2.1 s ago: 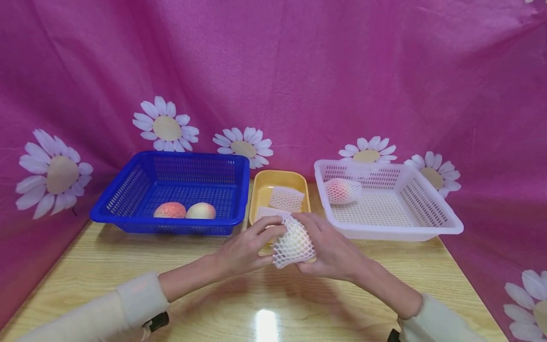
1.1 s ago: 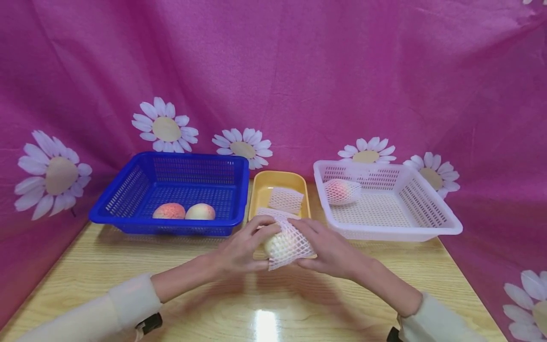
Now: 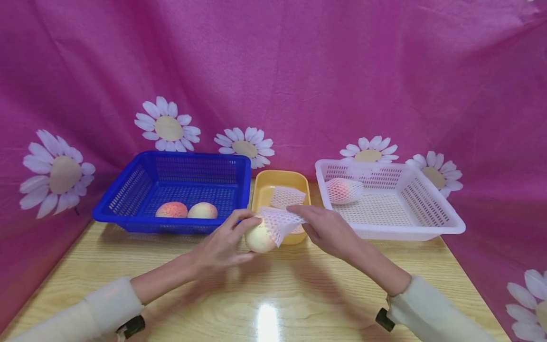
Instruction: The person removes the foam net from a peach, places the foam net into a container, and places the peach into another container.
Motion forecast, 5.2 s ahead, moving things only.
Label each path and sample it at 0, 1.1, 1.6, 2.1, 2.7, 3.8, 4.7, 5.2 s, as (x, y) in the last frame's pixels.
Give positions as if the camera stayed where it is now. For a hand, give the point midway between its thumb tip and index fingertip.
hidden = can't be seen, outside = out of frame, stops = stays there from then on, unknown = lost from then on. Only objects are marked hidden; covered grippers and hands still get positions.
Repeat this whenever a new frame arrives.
pale yellow-pink peach: (262, 235) (254, 234) (252, 232) (244, 224) (239, 216) (226, 196) (219, 189) (218, 187)
white foam net: (280, 224) (278, 206) (277, 215) (272, 218) (271, 219) (291, 215) stops
left hand: (264, 236) (255, 236) (253, 234) (246, 227) (241, 219) (229, 199) (222, 192) (222, 189)
right hand: (298, 215) (292, 196) (286, 210) (279, 218) (282, 217) (260, 207) (240, 215) (235, 217)

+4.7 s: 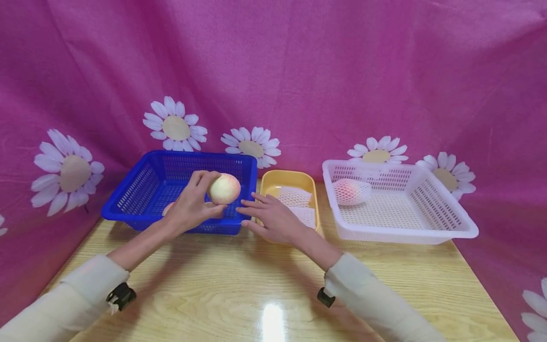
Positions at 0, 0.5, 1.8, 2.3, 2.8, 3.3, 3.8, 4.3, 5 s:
pale yellow-pink peach: (225, 189) (224, 187) (228, 184) (232, 189) (234, 194) (233, 198) stops
left hand: (228, 192) (227, 189) (232, 186) (238, 189) (240, 193) stops

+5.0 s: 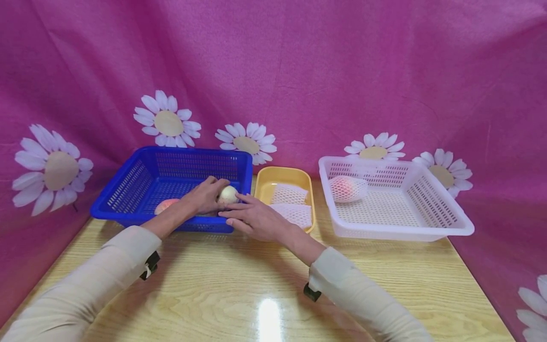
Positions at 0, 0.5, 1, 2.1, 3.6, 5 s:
left hand: (234, 194) (234, 191) (233, 189) (233, 182) (263, 188) (302, 204)
right hand: (231, 217) (231, 217) (231, 217) (242, 205) (292, 192) (333, 185)

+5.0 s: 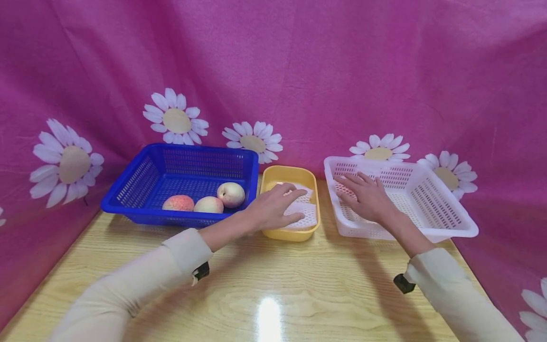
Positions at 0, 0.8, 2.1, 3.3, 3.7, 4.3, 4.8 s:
left hand: (307, 203) (327, 209) (350, 217) (358, 220) stops
right hand: (338, 185) (346, 184) (349, 189) (351, 193) stops

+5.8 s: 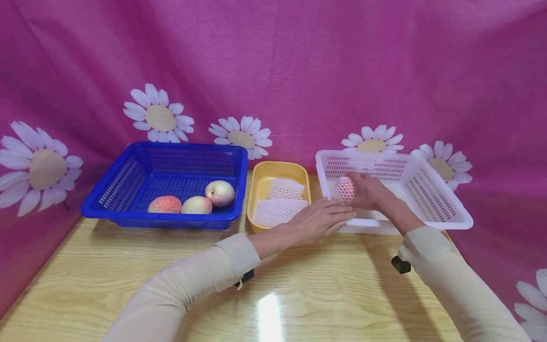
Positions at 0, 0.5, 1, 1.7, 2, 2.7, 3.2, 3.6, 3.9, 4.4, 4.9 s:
peach wrapped in foam net: (346, 188) (348, 184) (350, 180) (341, 178) (333, 181) (318, 192) (310, 206) (305, 215) (300, 223) (295, 236) (289, 253)
left hand: (350, 218) (350, 217) (341, 209) (323, 196) (315, 194) (303, 200) (295, 210) (289, 216) (283, 220) (278, 226) (276, 236)
right hand: (345, 189) (347, 185) (348, 182) (340, 178) (331, 180) (316, 191) (308, 205) (305, 213) (301, 219) (296, 232) (291, 248)

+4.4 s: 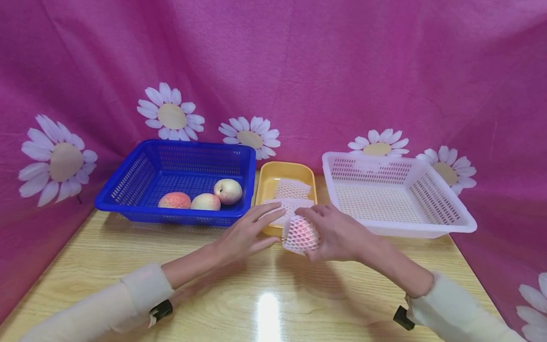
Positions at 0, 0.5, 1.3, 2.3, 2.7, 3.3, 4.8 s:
peach wrapped in foam net: (302, 234) (296, 251) (290, 259) (290, 257) (293, 257) stops
left hand: (285, 224) (283, 234) (283, 248) (282, 252) (280, 251) (265, 249) (244, 248)
right hand: (303, 230) (298, 246) (292, 254) (292, 253) (298, 252) (311, 254) (327, 258)

